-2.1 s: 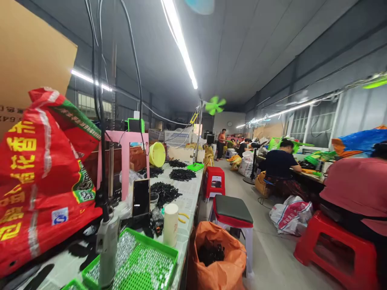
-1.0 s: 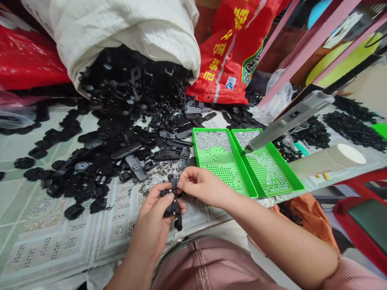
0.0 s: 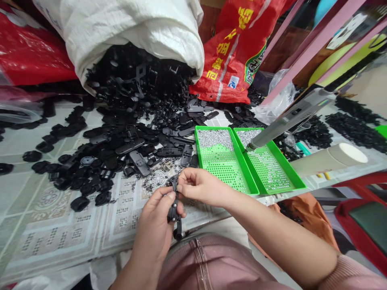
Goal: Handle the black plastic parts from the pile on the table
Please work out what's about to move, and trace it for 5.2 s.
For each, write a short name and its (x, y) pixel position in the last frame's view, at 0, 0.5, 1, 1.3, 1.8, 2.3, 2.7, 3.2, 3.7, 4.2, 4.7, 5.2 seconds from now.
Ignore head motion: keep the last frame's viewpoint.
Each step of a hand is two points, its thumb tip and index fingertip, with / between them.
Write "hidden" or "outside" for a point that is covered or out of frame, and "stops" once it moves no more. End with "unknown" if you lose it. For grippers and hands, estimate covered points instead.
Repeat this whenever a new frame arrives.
black plastic frame with round-tipped arms: (175, 208) (174, 207) (138, 222) (125, 223) (130, 205) (136, 199) (140, 202) (140, 202) (145, 203) (144, 201) (144, 195) (145, 193)
left hand: (175, 191)/(174, 191) (175, 193)/(173, 191) (140, 210)/(142, 209) (129, 213)/(132, 211) (139, 200)/(139, 197) (150, 192)/(143, 189) (151, 197)/(149, 193) (151, 197)/(150, 193) (156, 197)/(153, 194) (149, 195)/(150, 192) (150, 197)/(147, 191) (151, 197)/(147, 190)
right hand: (176, 190)/(182, 190) (173, 186)/(181, 190) (146, 211)/(153, 214) (156, 173)/(156, 175) (153, 190)/(153, 190) (153, 192)/(152, 189) (149, 195)/(156, 193) (154, 195)/(157, 196) (158, 202)/(157, 204) (157, 192)/(162, 193) (157, 197)/(160, 199) (157, 193)/(161, 196)

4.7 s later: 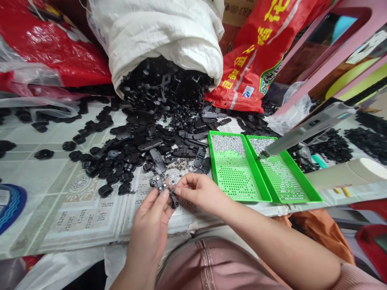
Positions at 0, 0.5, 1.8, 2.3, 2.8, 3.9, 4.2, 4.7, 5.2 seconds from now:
black plastic frame with round-tipped arms: (163, 188) (164, 187) (170, 188) (174, 191) (172, 190) (202, 186) (205, 184) (193, 187) (191, 189)
black oblong plastic cover: (157, 160) (157, 160) (157, 160) (157, 160) (157, 160) (157, 160) (157, 160) (175, 181) (178, 184)
left hand: (169, 191)/(165, 186) (169, 191)/(166, 184) (179, 194)/(173, 182) (179, 194)/(174, 183) (179, 194)/(172, 184) (161, 164)/(170, 160) (158, 163)/(159, 158) (173, 176)/(174, 166) (184, 187)/(180, 177)
right hand: (175, 191)/(178, 194) (175, 188)/(179, 191) (181, 189)/(184, 192) (185, 193)/(187, 195) (185, 195)/(186, 198) (199, 175)/(197, 173) (202, 172)/(198, 172) (188, 174)/(186, 175) (186, 178)/(187, 177)

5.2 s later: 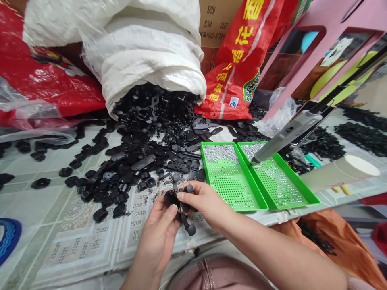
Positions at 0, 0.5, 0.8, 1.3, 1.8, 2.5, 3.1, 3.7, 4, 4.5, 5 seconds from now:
black plastic frame with round-tipped arms: (182, 206) (185, 210) (186, 211) (186, 216) (187, 213) (187, 211) (177, 212) (178, 209) (174, 209) (175, 215) (166, 217)
black oblong plastic cover: (171, 201) (172, 202) (175, 203) (162, 215) (171, 212) (175, 211) (172, 206) (174, 204) (171, 205) (171, 209) (162, 212)
left hand: (176, 203)/(172, 194) (176, 205)/(169, 195) (178, 205)/(173, 196) (172, 202)/(166, 199) (167, 204)/(168, 191) (176, 205)/(174, 192) (170, 199)/(173, 190) (174, 202)/(174, 189) (175, 203)/(170, 188) (182, 209)/(166, 190) (173, 215)/(159, 200)
right hand: (176, 195)/(178, 194) (178, 200)/(180, 200) (181, 200)/(181, 201) (178, 209)/(178, 205) (178, 202)/(178, 204) (178, 203)/(179, 201) (171, 204)/(172, 198) (171, 203)/(177, 195) (178, 203)/(173, 196) (176, 206)/(176, 192) (191, 161)/(189, 161)

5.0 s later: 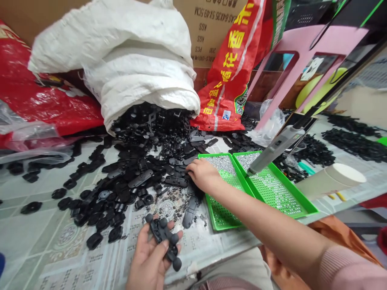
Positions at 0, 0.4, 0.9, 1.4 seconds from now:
black plastic frame with round-tipped arms: (164, 239) (164, 236) (171, 223) (163, 224)
black oblong plastic cover: (160, 234) (160, 230) (167, 216) (157, 222)
flat black plastic plate: (190, 212) (190, 212) (186, 211) (182, 211)
left hand: (171, 236)/(156, 219) (171, 234)/(157, 217) (173, 221)/(162, 202) (170, 219)/(156, 209)
right hand: (188, 175)/(186, 175) (190, 167)/(189, 164) (186, 218)/(179, 217) (192, 217)/(195, 210)

